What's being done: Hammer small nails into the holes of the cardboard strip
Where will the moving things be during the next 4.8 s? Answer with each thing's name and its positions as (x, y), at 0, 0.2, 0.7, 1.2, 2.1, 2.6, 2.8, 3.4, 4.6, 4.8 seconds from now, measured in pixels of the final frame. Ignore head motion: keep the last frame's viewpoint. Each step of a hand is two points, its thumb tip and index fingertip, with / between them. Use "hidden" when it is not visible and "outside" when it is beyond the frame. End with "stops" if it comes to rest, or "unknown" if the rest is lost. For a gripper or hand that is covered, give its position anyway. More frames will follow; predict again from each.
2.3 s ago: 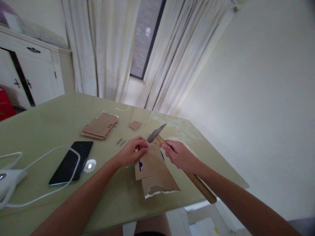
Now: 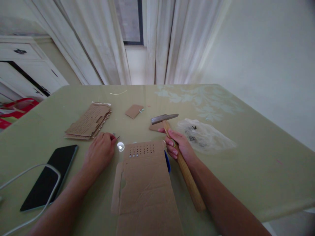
hammer with wooden handle: (177, 153) (177, 153) (174, 154) (174, 153) (197, 174) (202, 178) (190, 185) (188, 188) (178, 150) (174, 153)
large cardboard strip with holes: (146, 191) (146, 191) (146, 191) (146, 191) (150, 199) (147, 204) (146, 205) (141, 211) (139, 203) (139, 203)
small metal nail: (118, 138) (119, 131) (138, 151) (140, 152) (145, 151) (144, 150) (145, 150) hidden hidden hidden
left hand: (114, 139)/(114, 140) (116, 134)/(117, 133) (135, 150)/(136, 150) (135, 151)/(139, 151) (142, 151)/(145, 151) (143, 151)/(146, 151) (142, 151)/(145, 152) (142, 153)/(145, 155) (117, 134)/(116, 135) (117, 139)/(116, 141)
right hand: (167, 130)/(159, 130) (165, 130)/(158, 131) (163, 132)/(156, 133) (163, 132)/(156, 133) (169, 155)/(179, 170) (162, 155)/(177, 174) (160, 159)/(174, 176) (157, 159)/(168, 177) (165, 129)/(162, 132) (162, 132)/(160, 136)

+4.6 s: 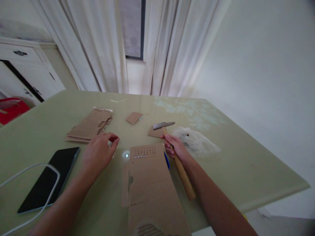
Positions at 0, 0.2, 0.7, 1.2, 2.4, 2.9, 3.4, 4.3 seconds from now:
hammer with wooden handle: (174, 153) (170, 156) (167, 159) (166, 158) (183, 153) (181, 158) (174, 165) (176, 163)
large cardboard strip with holes: (152, 190) (152, 190) (152, 190) (152, 190) (140, 203) (138, 203) (140, 201) (142, 197)
small metal nail: hidden (119, 144) (124, 136) (138, 155) (142, 154) (143, 154) (142, 156) hidden
left hand: (119, 138)/(118, 140) (117, 144)/(115, 146) (123, 137)/(124, 136) (136, 152)/(136, 153) (140, 153)/(140, 153) (140, 154)/(142, 154) (141, 156)/(142, 158) (146, 164)/(145, 149)
right hand: (164, 135)/(161, 138) (161, 138)/(158, 142) (158, 140)/(153, 145) (157, 141)/(153, 145) (165, 146)/(167, 152) (161, 147)/(165, 159) (159, 154)/(167, 166) (156, 155)/(157, 157)

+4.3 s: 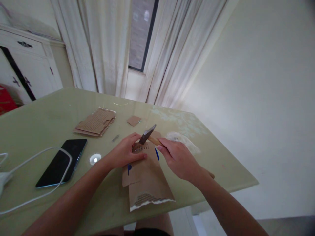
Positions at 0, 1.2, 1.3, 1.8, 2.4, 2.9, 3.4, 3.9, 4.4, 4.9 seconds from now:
hammer with wooden handle: (171, 152) (173, 155) (175, 155) (170, 144) (163, 154) (159, 158) (159, 157) (159, 157) (160, 156) (176, 147)
large cardboard strip with holes: (145, 176) (147, 176) (147, 176) (146, 176) (137, 176) (137, 176) (137, 176) (137, 176) (137, 176) (139, 183)
small metal nail: hidden hidden hidden hidden (115, 137) (116, 138) (126, 129) (140, 149) (141, 150) (143, 150)
left hand: (147, 155)/(146, 143) (147, 154)/(146, 140) (148, 154)/(146, 140) (146, 149)/(145, 135) (114, 137)/(111, 139) (114, 139)/(114, 141) (126, 129)/(125, 129) (140, 148)/(139, 149) (141, 148)/(140, 150) (142, 149)/(142, 151)
right hand: (157, 146)/(157, 149) (157, 149)/(157, 151) (159, 147)/(159, 150) (160, 132)/(157, 136) (157, 136)/(152, 141) (151, 141)/(146, 146) (151, 141)/(146, 146) (151, 141)/(146, 146) (152, 141)/(146, 145) (165, 142)/(166, 148)

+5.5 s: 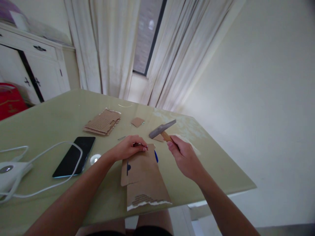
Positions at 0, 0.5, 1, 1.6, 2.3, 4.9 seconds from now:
hammer with wooden handle: (179, 148) (175, 156) (173, 157) (172, 155) (161, 155) (160, 153)
small metal nail: hidden hidden hidden hidden (127, 136) (149, 154)
left hand: (147, 149)/(146, 151) (146, 151)/(146, 153) (147, 159)/(148, 146) (145, 143)/(144, 141) (148, 147)/(144, 151) (150, 151)/(150, 154)
right hand: (166, 143)/(167, 150) (163, 148)/(162, 152) (160, 150)/(159, 154) (163, 137)/(161, 141) (156, 137)/(152, 141) (154, 136)/(151, 140)

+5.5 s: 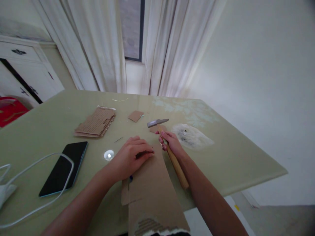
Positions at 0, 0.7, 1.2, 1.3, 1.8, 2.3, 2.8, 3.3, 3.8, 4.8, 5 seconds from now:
hammer with wooden handle: (169, 149) (193, 158) (193, 152) (193, 151) (191, 160) (189, 157) (173, 148) stops
large cardboard strip with holes: (151, 189) (153, 185) (153, 185) (153, 185) (153, 186) (153, 188) (149, 180) stops
small metal nail: (119, 140) (119, 140) (119, 140) (119, 140) (119, 140) (119, 140) (122, 137) (136, 135) (157, 146) (157, 151) (157, 151)
left hand: (153, 152)/(154, 155) (153, 152)/(155, 155) (154, 152)/(155, 155) (154, 152)/(155, 154) (157, 160)/(155, 147) (158, 160)/(157, 140) (121, 136)/(120, 137) (136, 131)/(133, 132) (157, 143)/(156, 147) (156, 147)/(157, 151) (156, 147)/(157, 151)
right hand: (160, 130)/(156, 134) (174, 147)/(174, 153) (176, 146)/(173, 148) (175, 147)/(173, 149) (174, 150)/(173, 152) (172, 149)/(171, 152) (164, 129)/(159, 131) (162, 132)/(156, 134) stops

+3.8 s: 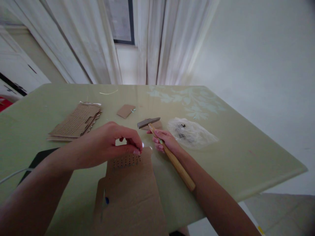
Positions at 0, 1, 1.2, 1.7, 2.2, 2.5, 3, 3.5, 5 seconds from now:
small metal nail: (140, 154) (142, 160) (142, 160) (142, 159) (141, 159) (141, 159) (141, 160) (141, 162) (149, 165)
left hand: (140, 151)/(141, 154) (142, 155)/(143, 160) (141, 154)/(143, 159) (141, 154)/(142, 159) (141, 154)/(142, 158) (141, 153)/(142, 158) (139, 155)/(140, 160) (136, 154)/(139, 162) (144, 158)/(145, 166)

